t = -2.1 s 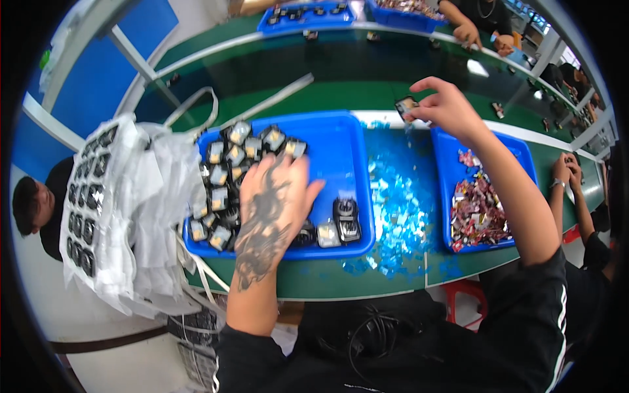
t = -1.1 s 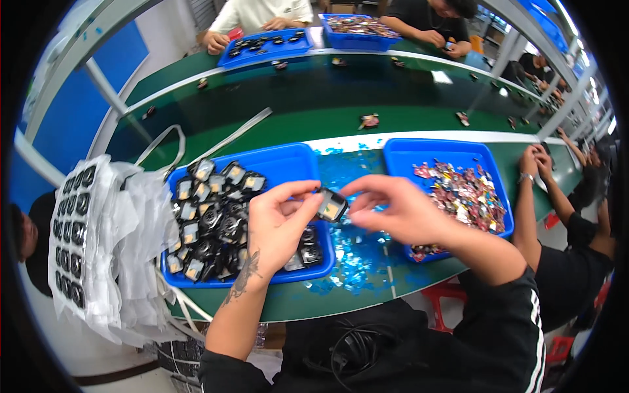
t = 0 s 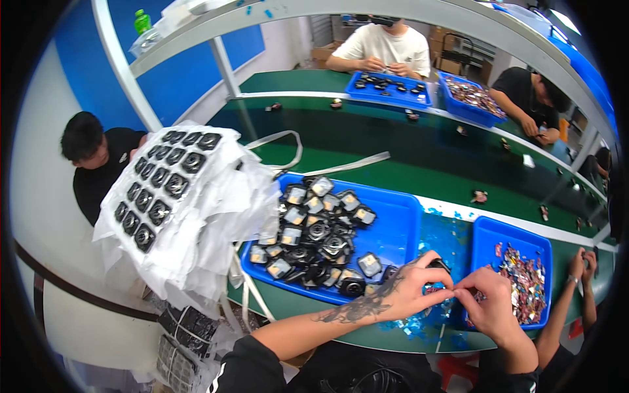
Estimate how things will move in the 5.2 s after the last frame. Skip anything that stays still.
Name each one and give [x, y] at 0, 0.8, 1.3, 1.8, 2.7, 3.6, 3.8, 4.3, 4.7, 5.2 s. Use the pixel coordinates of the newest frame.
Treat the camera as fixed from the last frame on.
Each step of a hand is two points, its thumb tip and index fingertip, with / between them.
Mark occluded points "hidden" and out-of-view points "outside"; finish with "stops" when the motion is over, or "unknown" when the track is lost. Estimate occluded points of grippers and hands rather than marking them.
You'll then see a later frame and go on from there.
black square casing: [439, 267] [441, 259] [443, 248] [450, 259] [461, 260] [455, 272] [456, 273] [456, 274] [472, 207] [502, 201]
red circuit board with battery: [435, 291] [447, 277] [476, 267] [455, 272] [463, 274] [462, 283] [458, 284] [457, 280] [473, 212] [500, 199]
black square casing: [370, 264] [370, 264] [370, 264] [370, 264] [370, 264] [370, 264] [370, 264] [370, 264] [370, 264] [405, 257]
left hand: [448, 295]/[451, 283] [441, 287]/[443, 278] [424, 268]/[435, 247] [437, 280]/[446, 247] [437, 274]/[449, 245] [440, 292]/[444, 286] [440, 293]/[451, 274] [441, 291]/[456, 268] [378, 254]/[377, 234] [403, 255]/[401, 247]
right hand: [461, 290]/[463, 288] [450, 272]/[452, 270] [453, 270]/[454, 266] [448, 272]/[450, 263] [440, 285]/[455, 275] [455, 294]/[459, 286] [452, 290]/[465, 276] [452, 284]/[467, 267] [476, 205]/[481, 185] [489, 192]/[494, 188]

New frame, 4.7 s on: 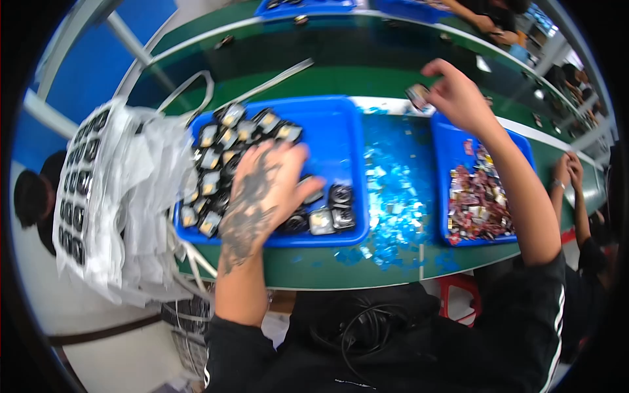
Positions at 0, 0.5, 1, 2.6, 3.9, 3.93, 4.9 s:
black square casing: [418, 96] [492, 101] stops
red circuit board with battery: [420, 101] [482, 98] stops
black square casing: [313, 195] [346, 177] [369, 164] [368, 177] [401, 168] [401, 168] [395, 178]
red circuit board with battery: hidden hidden hidden [399, 200] [404, 196] [404, 196] [411, 206]
left hand: [315, 180]/[306, 158] [340, 176]/[335, 166] [363, 162]/[364, 141] [389, 196]/[389, 193] [391, 195]/[400, 155] [391, 195]/[399, 155] [392, 203]/[404, 188]
right hand: [426, 101]/[428, 78] [441, 87]/[446, 83] [465, 153]/[469, 145] [406, 201]/[412, 194] [402, 187]/[403, 178] [401, 186]/[403, 179] [418, 204]/[422, 194]

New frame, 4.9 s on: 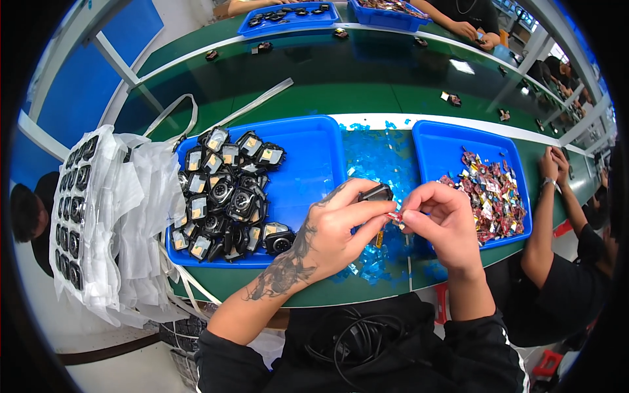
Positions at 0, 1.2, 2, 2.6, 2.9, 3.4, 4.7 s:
black square casing: [375, 195] [400, 130] [469, 97] stops
red circuit board with battery: [392, 221] [402, 138] [466, 95] stops
black square casing: hidden hidden hidden [349, 183] [329, 177] [336, 169] [359, 184]
red circuit board with battery: hidden hidden hidden hidden hidden [421, 184] [381, 203]
left hand: [377, 216]/[389, 201] [315, 171]/[312, 135] [359, 207]/[378, 200] [359, 191]/[353, 164] [342, 176]/[339, 162] [371, 201]/[368, 170] [378, 204]/[383, 189]
right hand: [404, 216]/[407, 206] [406, 134]/[407, 112] [364, 160]/[355, 172] [386, 175]/[385, 178] [494, 152]/[498, 149] [447, 171]/[448, 169] [395, 196]/[392, 188]

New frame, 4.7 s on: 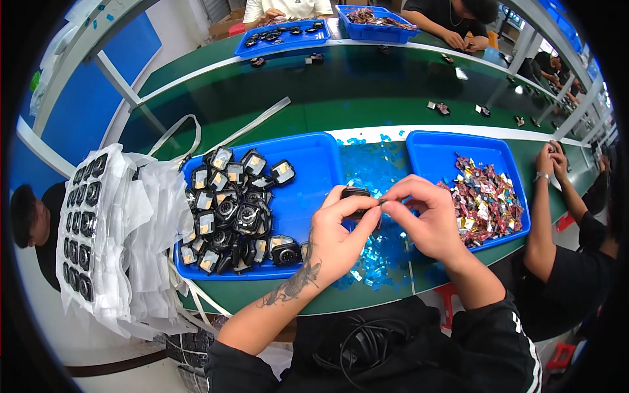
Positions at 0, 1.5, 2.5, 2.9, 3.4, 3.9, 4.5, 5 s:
black square casing: [357, 196] [387, 197] [387, 207] [383, 204] [359, 200] [314, 207] [378, 111] [387, 109]
red circuit board with battery: [378, 211] [388, 227] [397, 219] [393, 213] [376, 210] [331, 211] [378, 106] [386, 105]
left hand: [376, 213]/[379, 198] [376, 218]/[381, 183] [386, 225]/[393, 195] [384, 224]/[388, 184] [376, 214]/[369, 171] [371, 208]/[343, 156] [294, 195]/[295, 179] [309, 196]/[310, 175]
right hand: [391, 204]/[387, 197] [386, 203]/[406, 202] [399, 222]/[410, 201] [399, 215]/[416, 197] [390, 209]/[391, 176] [382, 199]/[374, 165] [381, 118]/[380, 104] [392, 113]/[397, 101]

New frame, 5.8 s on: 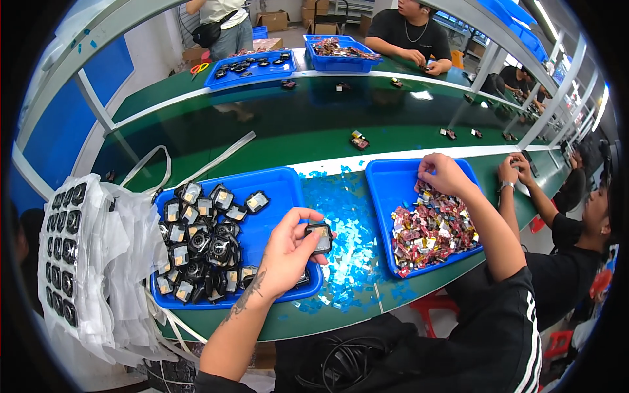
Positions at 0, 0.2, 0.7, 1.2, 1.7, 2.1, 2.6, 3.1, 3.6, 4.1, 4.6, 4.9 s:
black square casing: [318, 238] [316, 234] [339, 239] [333, 241] [335, 241] [330, 227] [330, 227] [319, 213] [320, 224] [325, 222] [339, 218] [341, 220]
red circuit board with battery: [423, 184] [423, 165] [358, 254] [355, 251] [355, 250] [344, 250] [351, 276] [355, 269] [375, 251] [353, 251] [339, 249] [342, 245]
left hand: [320, 233]/[322, 217] [324, 235]/[332, 225] [356, 266]/[358, 259] [349, 259]/[349, 253] [345, 255]/[346, 245] [341, 247]/[347, 230] [329, 239]/[325, 207] [319, 221]/[316, 195] [318, 226]/[320, 211] [320, 226]/[318, 213] [334, 237]/[334, 212] [336, 240]/[337, 214]
right hand: [420, 176]/[422, 172] [427, 171]/[427, 165] [359, 249]/[360, 244] [362, 245]/[363, 247] [363, 238]/[367, 235] [358, 236]/[356, 227] [354, 234]/[348, 228] [380, 297]/[369, 293] [378, 222]/[367, 220] [352, 244]/[344, 238] [345, 232]/[347, 226] [345, 234]/[347, 228]

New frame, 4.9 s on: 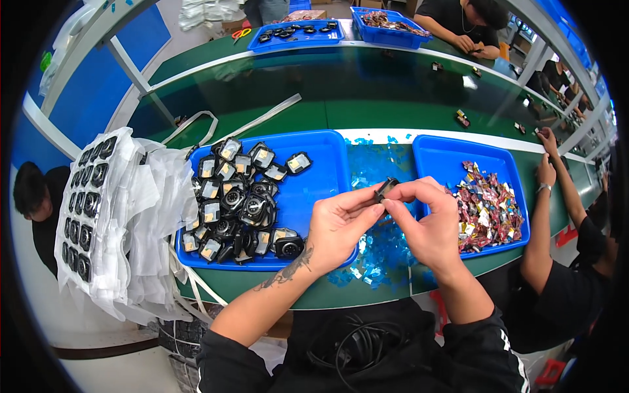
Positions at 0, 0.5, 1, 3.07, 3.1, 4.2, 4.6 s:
black square casing: [386, 190] [396, 197] [386, 193] [375, 117] [375, 110] [395, 113] [395, 113]
red circuit board with battery: [385, 215] [385, 223] [389, 221] [373, 109] [374, 104] [394, 110] [394, 110]
black square casing: [298, 163] [298, 163] [298, 163] [298, 163] [298, 163] [353, 187] [358, 182]
left hand: [379, 210]/[383, 183] [379, 210]/[386, 186] [375, 214]/[392, 198] [309, 171]/[300, 147] [308, 177]/[300, 155] [349, 183]/[352, 166] [380, 203]/[384, 182]
right hand: [389, 204]/[392, 199] [397, 203]/[410, 197] [405, 214]/[401, 205] [381, 135]/[384, 113] [377, 126]/[383, 108] [447, 187]/[448, 178] [458, 169]/[456, 156]

